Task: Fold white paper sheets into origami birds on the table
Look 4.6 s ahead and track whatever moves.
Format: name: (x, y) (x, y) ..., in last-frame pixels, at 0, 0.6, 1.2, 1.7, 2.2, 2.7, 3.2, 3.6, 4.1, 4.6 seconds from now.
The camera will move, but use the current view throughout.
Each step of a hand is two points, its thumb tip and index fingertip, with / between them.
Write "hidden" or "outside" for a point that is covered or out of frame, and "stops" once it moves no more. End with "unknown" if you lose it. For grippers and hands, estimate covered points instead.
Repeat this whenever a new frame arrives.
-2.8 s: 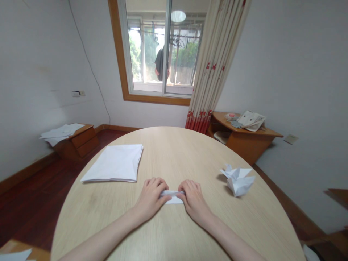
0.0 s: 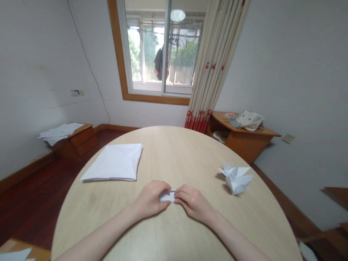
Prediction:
left hand: (167, 200)/(170, 194) (169, 203)/(170, 192) (169, 203)/(170, 193) (169, 203)/(167, 190) (170, 204)/(167, 190) (166, 193)/(169, 187) (165, 189)/(167, 191) (163, 196)/(169, 192) (163, 203)/(170, 192) (167, 200)/(170, 193)
right hand: (175, 199)/(174, 201) (178, 200)/(172, 199) (176, 197)/(172, 198) (176, 191)/(175, 190) (177, 193)/(171, 194) (177, 195)/(173, 197) (178, 199)/(171, 202) (182, 201)/(173, 197) (179, 201)/(174, 197) (180, 197)/(175, 200)

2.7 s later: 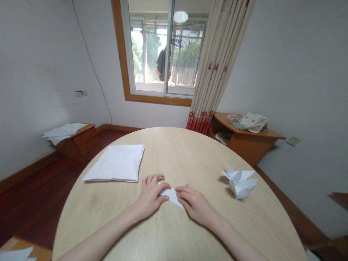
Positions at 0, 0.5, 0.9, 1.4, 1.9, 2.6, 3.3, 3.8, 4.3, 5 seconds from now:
left hand: (167, 196)/(170, 189) (167, 192)/(169, 193) (164, 199)/(170, 195) (165, 206)/(172, 195) (169, 203)/(172, 196) (170, 195)/(173, 191) (168, 196)/(172, 193) (169, 195)/(173, 193) (170, 196)/(171, 193) (173, 200)/(168, 199)
right hand: (179, 198)/(174, 200) (180, 202)/(173, 205) (183, 204)/(174, 201) (181, 205)/(176, 200) (182, 200)/(177, 203) (180, 197)/(173, 187) (181, 193)/(175, 185) (179, 194)/(171, 187) (179, 193)/(175, 181) (179, 195)/(179, 198)

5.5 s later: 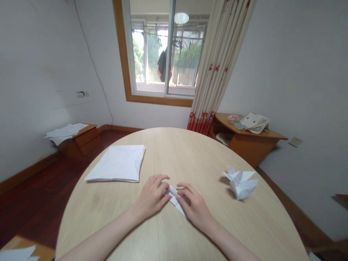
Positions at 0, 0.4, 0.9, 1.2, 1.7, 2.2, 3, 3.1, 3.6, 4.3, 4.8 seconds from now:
white origami paper bird: (175, 199) (173, 197) (174, 198) (176, 197) (175, 196) (175, 197) (176, 199) (176, 199) (176, 191) (173, 197) (173, 198)
left hand: (170, 194)/(169, 191) (170, 196)/(173, 182) (169, 196)/(170, 193) (169, 196)/(171, 196) (173, 196)/(169, 192) (172, 195)/(174, 196) (171, 198)/(175, 198) (171, 198)/(175, 199) (167, 191)/(171, 191) (165, 195)/(171, 192) (167, 198)/(169, 195)
right hand: (179, 196)/(176, 198) (179, 201)/(173, 199) (183, 198)/(175, 194) (182, 196)/(179, 198) (183, 196)/(178, 199) (182, 196)/(179, 199) (185, 198)/(178, 200) (186, 198)/(178, 201) (188, 192)/(181, 189) (188, 191)/(182, 191) (186, 197)/(179, 201)

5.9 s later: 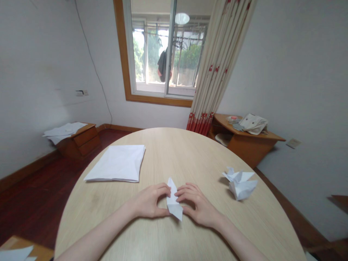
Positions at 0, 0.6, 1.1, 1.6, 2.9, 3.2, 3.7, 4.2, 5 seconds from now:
white origami paper bird: (173, 201) (173, 194) (172, 196) (172, 197) (176, 188) (175, 186) (175, 188) stops
left hand: (170, 214)/(173, 200) (171, 199)/(173, 186) (170, 201)/(171, 192) (170, 212)/(171, 194) (171, 193)/(173, 184) (173, 193)/(172, 180) (176, 196)/(171, 194) (177, 197)/(176, 197) (176, 197)/(175, 196)
right hand: (178, 208)/(176, 205) (177, 198)/(176, 199) (178, 198)/(171, 189) (178, 199)/(170, 189) (181, 192)/(182, 200) (182, 191)/(181, 199) (181, 192)/(174, 189) (182, 194)/(178, 196) (174, 203)/(175, 197)

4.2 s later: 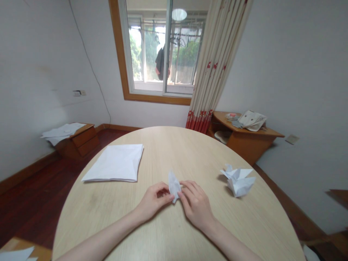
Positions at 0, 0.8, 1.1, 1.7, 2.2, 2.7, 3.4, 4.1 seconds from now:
white origami paper bird: (174, 188) (174, 188) (174, 186) (173, 186) (173, 193) (174, 190) (172, 195) (174, 198)
left hand: (175, 196)/(174, 196) (174, 195)/(173, 195) (173, 192)/(172, 190) (171, 189)/(169, 178) (171, 189)/(173, 182) (172, 192)/(173, 192) (171, 194)/(172, 196) (172, 194)/(172, 200)
right hand: (180, 192)/(176, 195) (172, 202)/(173, 196) (175, 198)/(174, 197) (177, 194)/(174, 189) (178, 195)/(177, 199) (176, 200)/(174, 196) (177, 199)/(171, 196) (178, 195)/(179, 204)

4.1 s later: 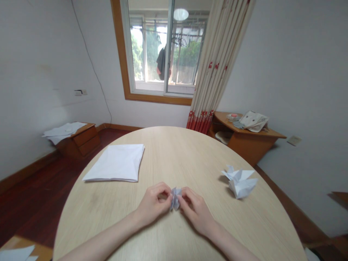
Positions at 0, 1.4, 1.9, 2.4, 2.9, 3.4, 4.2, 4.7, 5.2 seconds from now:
white origami paper bird: (175, 199) (176, 188) (175, 183) (175, 185) (175, 187) (173, 189) (174, 192) stops
left hand: (173, 195)/(173, 201) (164, 178)/(164, 183) (161, 175)/(159, 183) (159, 178)/(158, 188) (159, 182)/(167, 177) (171, 193)/(168, 190) (166, 186)/(169, 190) (166, 186)/(170, 182) (165, 189)/(170, 184)
right hand: (179, 196)/(180, 205) (187, 183)/(189, 190) (191, 180)/(193, 186) (190, 180)/(192, 187) (189, 181)/(193, 191) (190, 184)/(186, 191) (180, 194)/(180, 192) (182, 192)/(182, 197) (181, 191)/(182, 195)

